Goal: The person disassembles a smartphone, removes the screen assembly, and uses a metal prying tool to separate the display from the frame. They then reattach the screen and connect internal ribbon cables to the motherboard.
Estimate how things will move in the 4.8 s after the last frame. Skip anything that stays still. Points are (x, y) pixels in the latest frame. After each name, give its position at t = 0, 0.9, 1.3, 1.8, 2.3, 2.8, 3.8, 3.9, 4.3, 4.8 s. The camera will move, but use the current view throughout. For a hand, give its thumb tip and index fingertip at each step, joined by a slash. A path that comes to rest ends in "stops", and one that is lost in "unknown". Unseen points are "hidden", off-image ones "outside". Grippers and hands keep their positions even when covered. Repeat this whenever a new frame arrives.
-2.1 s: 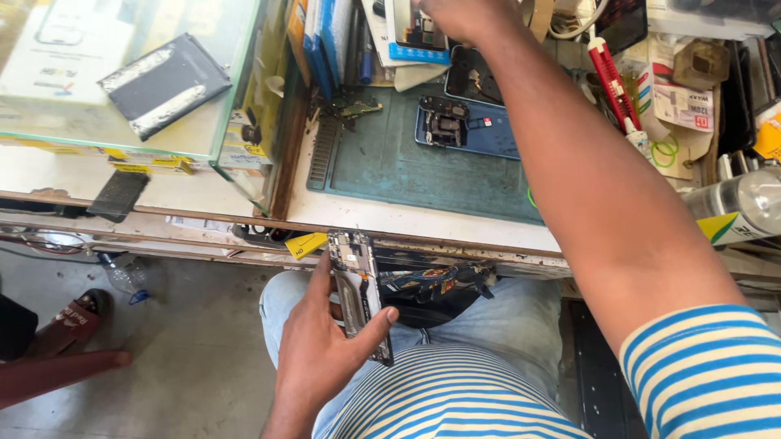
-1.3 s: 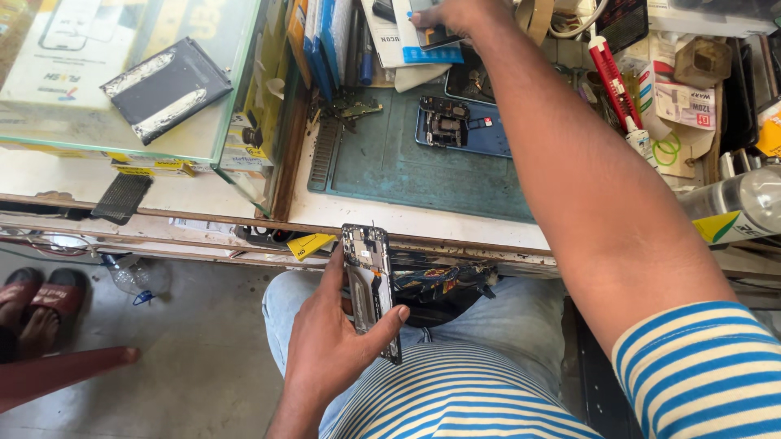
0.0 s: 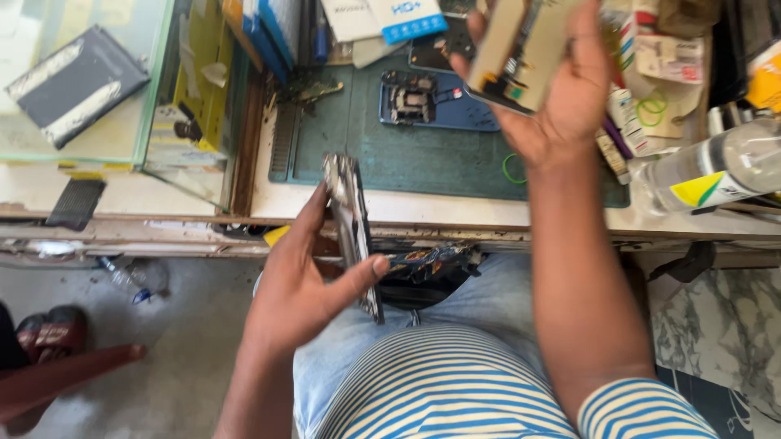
opened smartphone frame with motherboard: (353, 232) (356, 200) (354, 200) (370, 210) (371, 217) (372, 218) (379, 224) (374, 222) (364, 219) (378, 216)
white display panel with orange ribbon cable: (522, 43) (448, 228) (443, 238) (453, 223) (484, 201) (471, 208) (447, 225) (455, 223) (494, 214) (508, 201)
left hand: (382, 264)/(326, 182) (387, 234)/(361, 160) (385, 231)/(359, 158) (393, 245)/(371, 167) (393, 253)/(371, 172) (395, 254)/(371, 174) (401, 268)/(373, 176) (396, 266)/(368, 176) (391, 261)/(359, 173) (411, 261)/(366, 169)
right hand: (595, 7)/outside (477, 252)/(437, 191) (474, 267)/(436, 200) (481, 256)/(446, 188) (517, 228)/(474, 171) (494, 242)/(464, 179) (459, 265)/(441, 183) (466, 263)/(449, 183) (509, 253)/(483, 184) (489, 241)/(506, 170)

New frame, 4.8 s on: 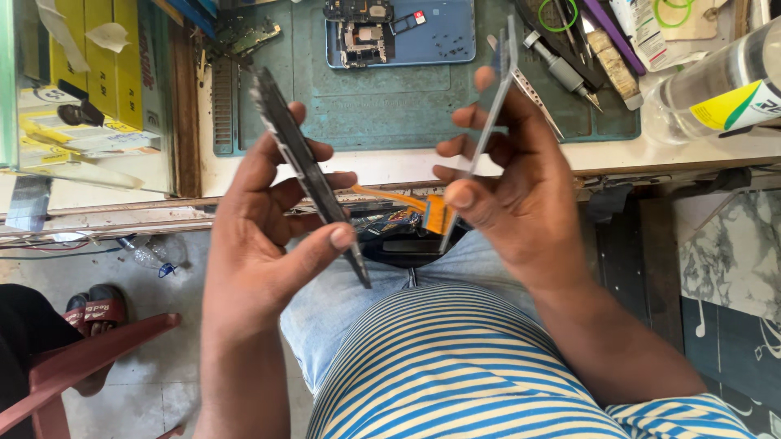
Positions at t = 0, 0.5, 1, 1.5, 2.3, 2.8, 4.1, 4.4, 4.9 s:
opened smartphone frame with motherboard: (311, 179) (324, 178) (296, 172) (281, 172) (303, 179) (320, 176) (340, 178) (361, 166) (300, 180)
white display panel with orange ribbon cable: (484, 137) (419, 153) (423, 163) (408, 171) (400, 163) (395, 158) (393, 162) (425, 154) (446, 162)
left hand: (353, 235)/(295, 115) (364, 235)/(304, 116) (347, 229)/(282, 118) (337, 232)/(276, 123) (355, 246)/(297, 132) (366, 247)/(311, 136) (386, 238)/(313, 115) (395, 223)/(315, 106) (323, 222)/(289, 108)
right hand: (453, 199)/(485, 91) (396, 231)/(442, 103) (408, 226)/(434, 109) (396, 231)/(414, 116) (386, 235)/(414, 106) (377, 233)/(414, 110) (384, 220)/(405, 107) (407, 193)/(419, 102) (454, 197)/(431, 111)

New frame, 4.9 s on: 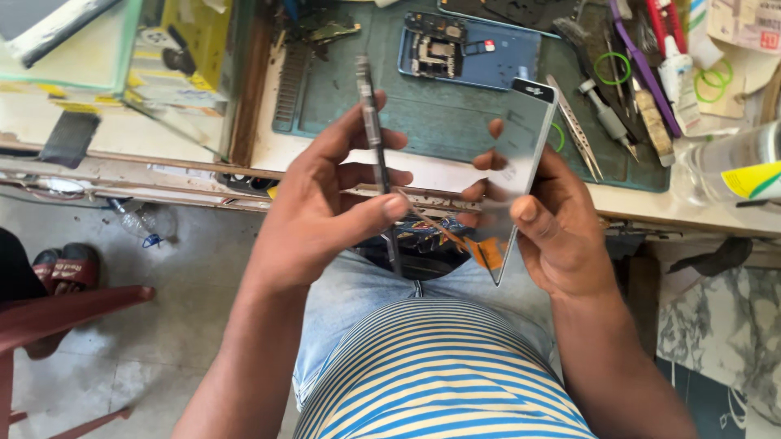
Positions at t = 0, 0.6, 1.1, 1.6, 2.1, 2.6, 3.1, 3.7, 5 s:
opened smartphone frame with motherboard: (379, 165) (368, 162) (386, 175) (381, 178) (395, 182) (399, 189) (404, 196) (402, 197) (396, 198)
white display panel with orange ribbon cable: (515, 177) (507, 194) (510, 179) (553, 158) (496, 180) (462, 196) (459, 197) (486, 181) (482, 192)
left hand: (402, 206)/(378, 99) (383, 209)/(377, 107) (401, 224)/(393, 120) (398, 229)/(390, 122) (416, 238)/(394, 125) (419, 242)/(399, 133) (425, 250)/(408, 137) (424, 251)/(404, 142) (415, 263)/(397, 147)
right hand: (529, 206)/(500, 131) (531, 236)/(491, 145) (512, 215)/(501, 127) (557, 189)/(537, 113) (480, 225)/(500, 126) (460, 236)/(460, 144) (457, 231)/(454, 144) (479, 212)/(488, 129) (483, 232)/(480, 143)

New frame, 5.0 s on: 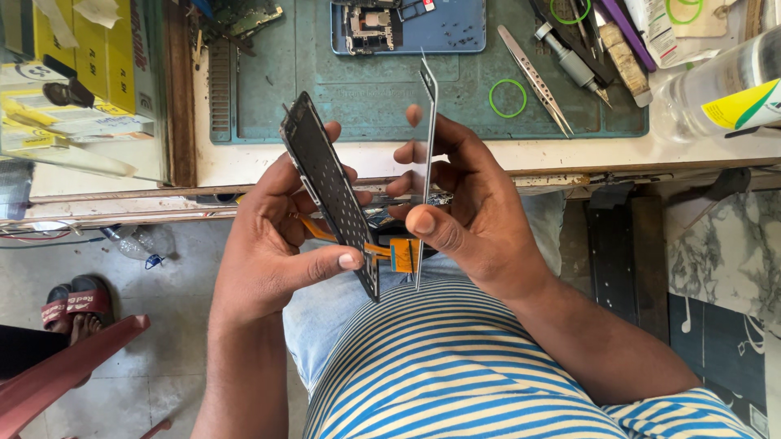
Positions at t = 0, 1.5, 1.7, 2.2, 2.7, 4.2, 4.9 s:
opened smartphone frame with motherboard: (332, 195) (422, 173) (420, 173) (439, 164) (446, 161) (430, 147) (393, 175)
white display panel with orange ribbon cable: (421, 174) (465, 183) (464, 182) (477, 176) (480, 179) (454, 163) (408, 185)
left hand: (358, 265)/(329, 137) (443, 234)/(378, 109) (442, 232)/(373, 113) (437, 248)/(348, 88) (406, 281)/(396, 233) (384, 236)/(352, 167) (393, 269)/(366, 153)
right hand: (420, 224)/(418, 117) (471, 193)/(431, 135) (469, 191)/(436, 135) (478, 173)/(440, 126) (481, 176)/(427, 113) (435, 182)/(422, 120) (392, 218)/(404, 119)

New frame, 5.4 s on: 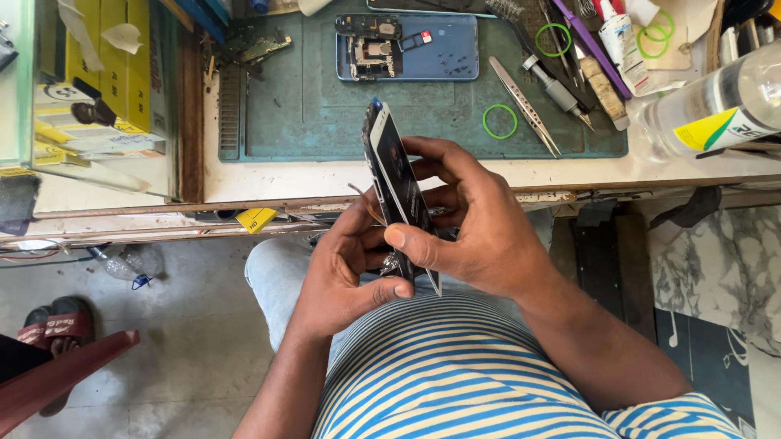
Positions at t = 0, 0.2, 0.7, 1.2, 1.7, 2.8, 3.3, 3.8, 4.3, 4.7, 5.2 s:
opened smartphone frame with motherboard: (386, 195) (384, 195) (372, 193) (372, 192) (373, 192) (365, 188) (374, 188) (378, 189) (383, 190) stops
white display panel with orange ribbon cable: (405, 195) (405, 195) (412, 194) (417, 188) (419, 188) (424, 184) (419, 185) (424, 177) (425, 176) (426, 178) (422, 187)
left hand: (409, 292)/(389, 185) (412, 289)/(394, 194) (404, 290)/(401, 229) (401, 292)/(399, 228) (401, 291)/(399, 228) (394, 288)/(391, 230) (400, 289)/(398, 224) stops
right hand: (396, 238)/(404, 148) (393, 244)/(402, 150) (400, 246)/(408, 145) (407, 243)/(416, 141) (408, 246)/(418, 138) (411, 246)/(421, 134) (408, 247)/(418, 137) (413, 235)/(425, 130) (416, 232)/(428, 128) (414, 240)/(429, 130) (412, 246)/(423, 140)

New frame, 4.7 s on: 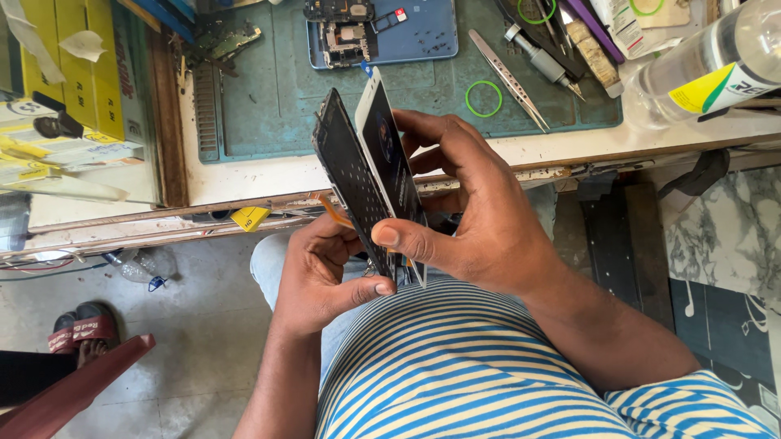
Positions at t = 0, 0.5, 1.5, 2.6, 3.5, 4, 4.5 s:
opened smartphone frame with motherboard: (354, 185) (355, 183) (372, 181) (396, 180) (409, 172) (412, 166) (412, 160)
white display panel with orange ribbon cable: (392, 171) (389, 181) (406, 179) (417, 188) (436, 185) (438, 175) (440, 169)
left hand: (387, 291)/(381, 220) (388, 290)/(382, 218) (408, 287)/(372, 182) (419, 299)/(372, 198) (384, 254)/(351, 242) (378, 241)/(375, 231) (387, 243)/(382, 228)
right hand: (382, 238)/(394, 118) (378, 245)/(390, 128) (401, 229)/(398, 127) (405, 240)/(394, 142) (430, 197)/(391, 133) (432, 173)/(393, 128) (440, 159)/(397, 121)

